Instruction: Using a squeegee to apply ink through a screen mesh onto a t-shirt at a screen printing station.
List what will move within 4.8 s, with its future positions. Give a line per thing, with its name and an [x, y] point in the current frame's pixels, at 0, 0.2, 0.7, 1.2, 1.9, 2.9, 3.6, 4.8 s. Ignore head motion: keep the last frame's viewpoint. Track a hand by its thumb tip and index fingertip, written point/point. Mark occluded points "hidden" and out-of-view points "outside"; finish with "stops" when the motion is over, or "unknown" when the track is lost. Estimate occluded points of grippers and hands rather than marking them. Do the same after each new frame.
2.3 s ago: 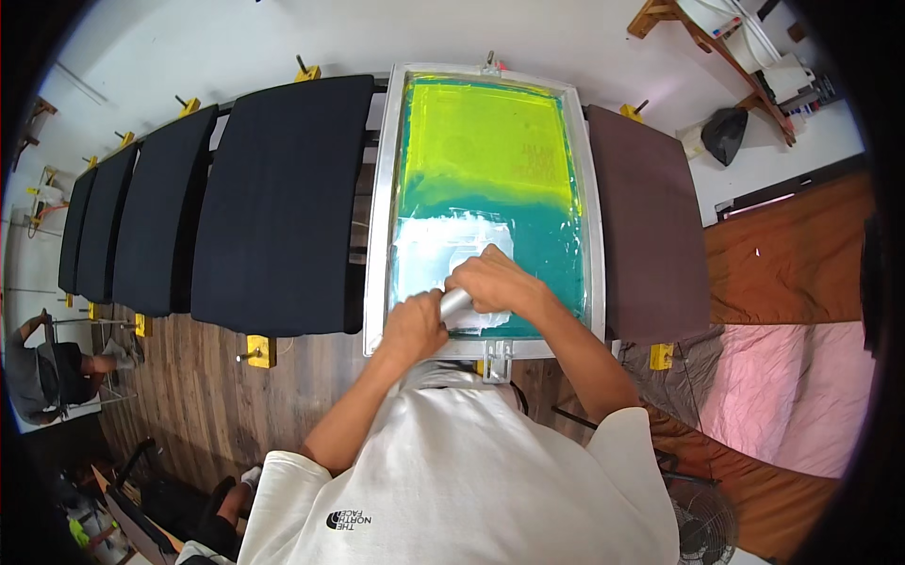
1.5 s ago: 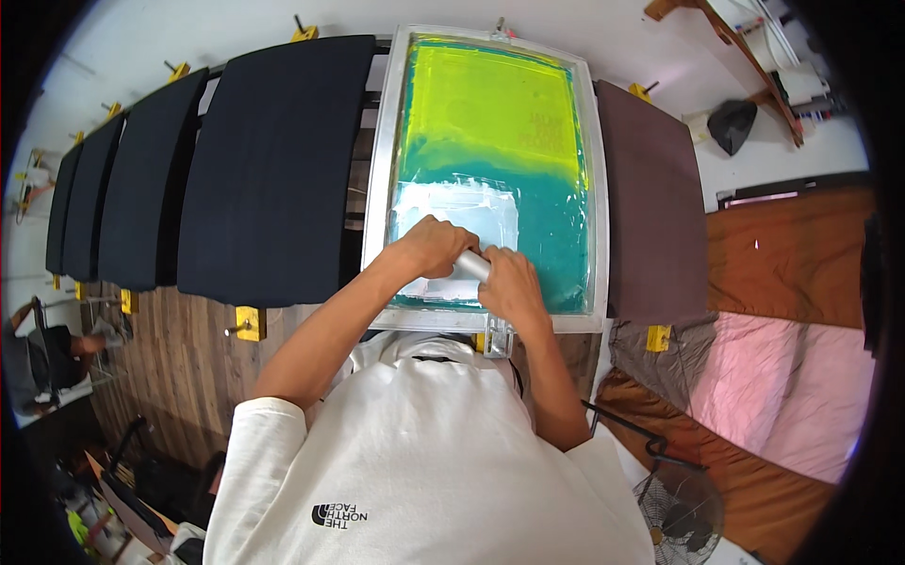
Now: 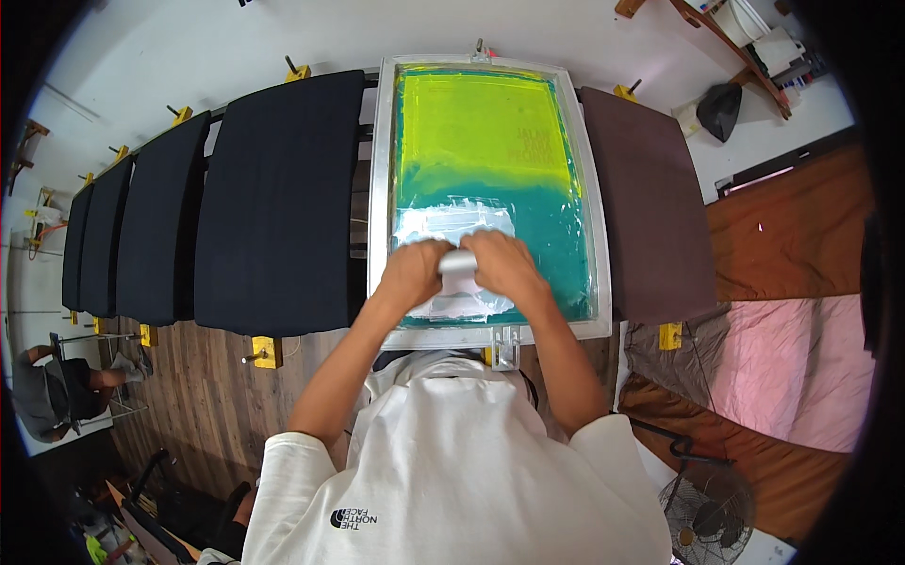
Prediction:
metal-handled squeegee: [457, 263] [451, 259] [457, 282] [460, 322] [459, 299] [461, 287] [458, 308] [456, 267]
left hand: [434, 270]/[452, 253] [429, 265]/[446, 245] [432, 295]/[450, 268] [433, 336]/[451, 304] [433, 311]/[450, 285] [437, 309]/[450, 277] [431, 330]/[451, 296] [428, 289]/[448, 252]
right hand: [481, 263]/[469, 252] [477, 259]/[462, 244] [485, 283]/[466, 269] [486, 333]/[465, 310] [480, 304]/[462, 285] [485, 303]/[467, 277] [480, 320]/[464, 299] [475, 279]/[460, 257]

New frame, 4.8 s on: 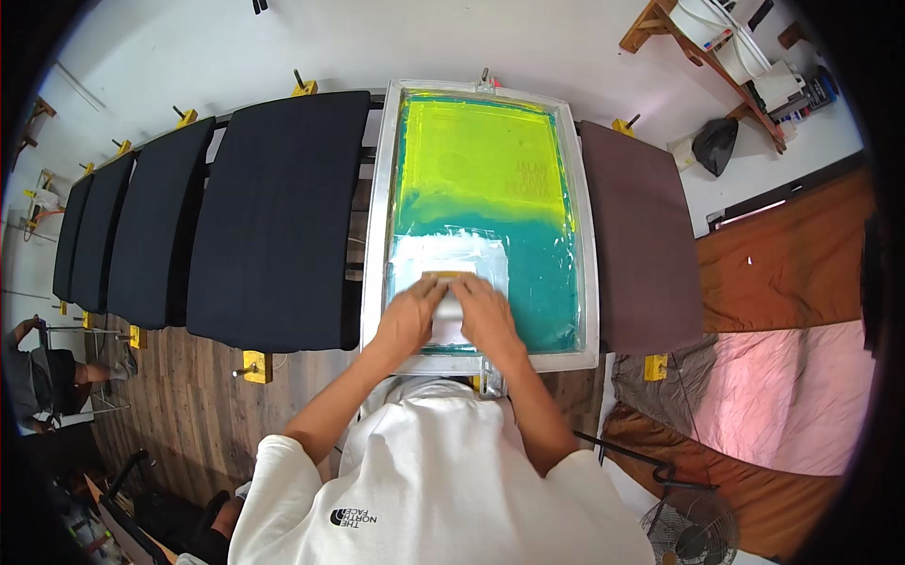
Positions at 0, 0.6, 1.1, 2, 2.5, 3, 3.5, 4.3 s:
metal-handled squeegee: [448, 297] [455, 281] [467, 313] [461, 276] [458, 330] [448, 340] [452, 289] [451, 281]
left hand: [420, 316]/[442, 282] [431, 288]/[449, 265] [440, 324]/[453, 308] [434, 284]/[447, 268] [431, 335]/[442, 321] [419, 362]/[442, 328] [424, 301]/[441, 279] [422, 289]/[442, 268]
right hand: [467, 309]/[453, 287] [475, 284]/[458, 263] [485, 322]/[465, 298] [478, 284]/[463, 264] [477, 334]/[461, 315] [466, 355]/[453, 332] [473, 300]/[458, 276] [474, 289]/[459, 269]

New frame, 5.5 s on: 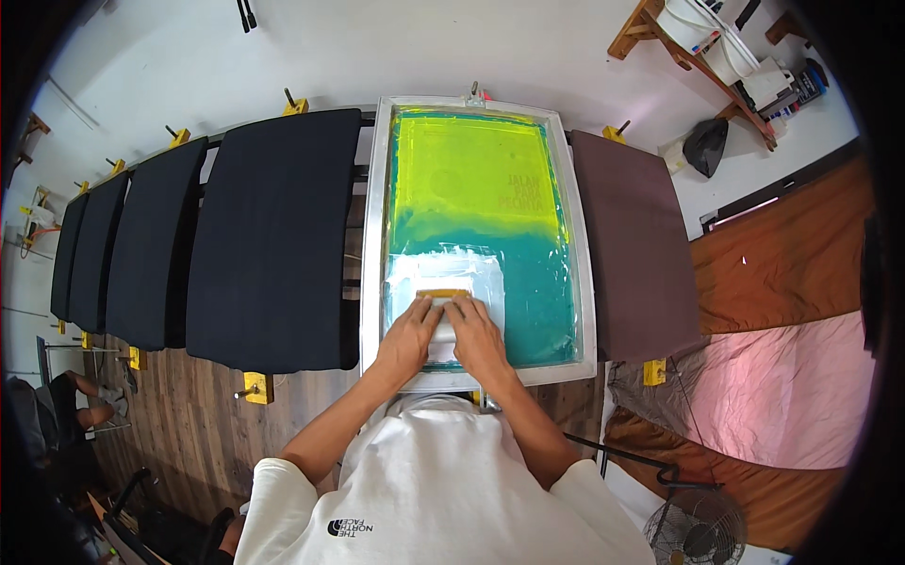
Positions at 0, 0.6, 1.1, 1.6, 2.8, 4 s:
metal-handled squeegee: [444, 316] [446, 313] [444, 326] [445, 326] [448, 348] [448, 367]
left hand: [417, 336]/[438, 306] [420, 326]/[439, 297] [417, 339]/[439, 310] [418, 343]/[439, 312] [420, 373]/[442, 336] [421, 391]/[443, 354]
right hand: [465, 328]/[449, 304] [466, 327]/[450, 301] [464, 329]/[453, 311] [464, 341]/[450, 319] [469, 359]/[455, 338] [468, 373]/[458, 358]

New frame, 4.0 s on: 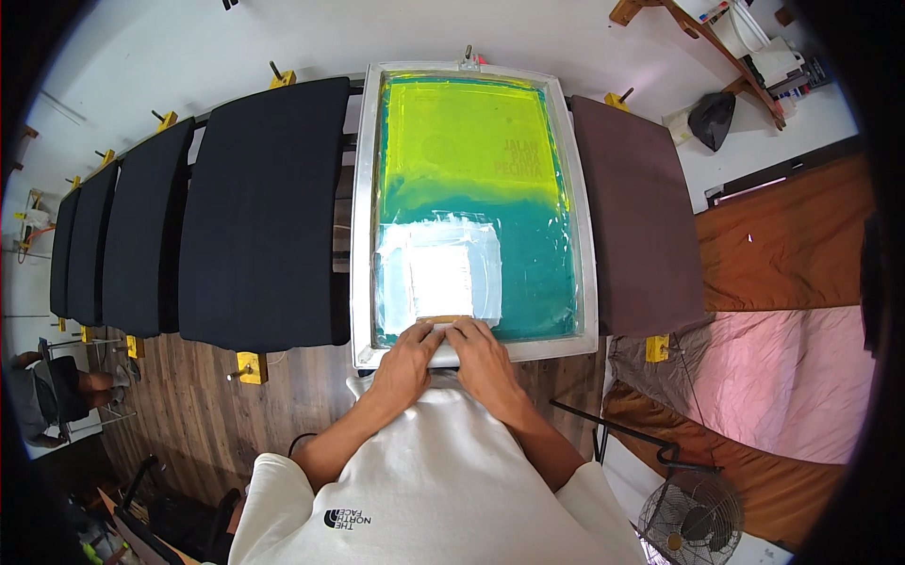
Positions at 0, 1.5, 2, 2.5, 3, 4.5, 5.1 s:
metal-handled squeegee: [444, 342] [443, 268] [449, 330] [447, 323] [444, 286] [446, 319] [419, 261]
left hand: [416, 367]/[438, 328] [417, 277]/[433, 262] [418, 345]/[438, 319] [415, 339]/[434, 321] [419, 304]/[423, 295] [421, 333]/[442, 304] [391, 276]/[408, 259]
right hand: [464, 348]/[454, 332] [463, 273]/[446, 256] [467, 339]/[454, 318] [465, 333]/[454, 319] [469, 300]/[453, 286] [470, 338]/[453, 310] [446, 272]/[432, 256]

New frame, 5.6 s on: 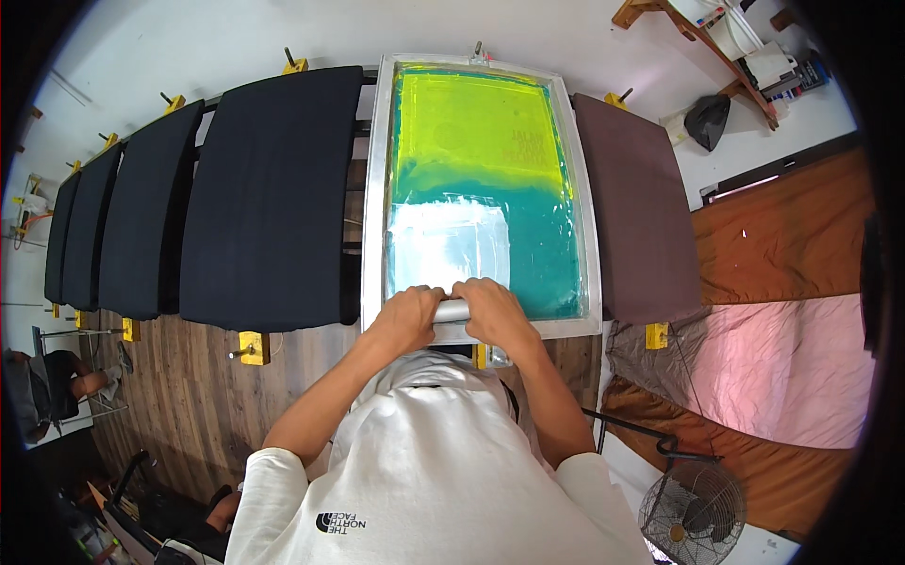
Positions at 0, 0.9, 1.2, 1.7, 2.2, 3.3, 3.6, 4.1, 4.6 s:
metal-handled squeegee: [451, 309] [462, 290] [478, 246] [462, 281] [453, 320] [449, 251] [450, 325] [440, 266] [454, 281]
left hand: [423, 320]/[439, 305] [434, 295]/[450, 282] [445, 253]/[461, 239] [430, 286]/[449, 274] [422, 339]/[447, 306] [424, 257]/[445, 237] [424, 345]/[446, 312] [414, 285]/[437, 255] [425, 299]/[446, 264]
right hand: [474, 315]/[458, 302] [486, 300]/[466, 275] [493, 252]/[480, 236] [479, 292]/[467, 271] [477, 326]/[460, 304] [475, 255]/[460, 237] [475, 335]/[459, 314] [465, 280]/[453, 258] [477, 289]/[463, 268]

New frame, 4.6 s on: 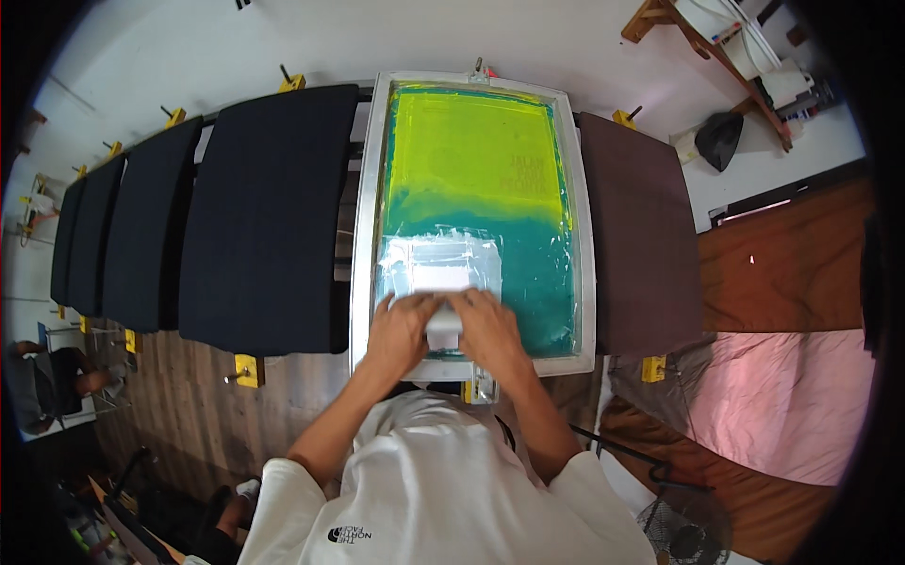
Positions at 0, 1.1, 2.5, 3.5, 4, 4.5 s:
metal-handled squeegee: [444, 316] [455, 324] [442, 277] [445, 314] [449, 286] [451, 347]
left hand: [415, 333]/[437, 299] [428, 335]/[440, 313] [418, 285]/[434, 267] [418, 334]/[441, 301] [422, 296]/[438, 279] [420, 363]/[439, 336]
right hand: [467, 325]/[454, 303] [472, 340]/[457, 310] [463, 288]/[450, 268] [468, 329]/[451, 305] [469, 296]/[454, 277] [471, 357]/[454, 332]

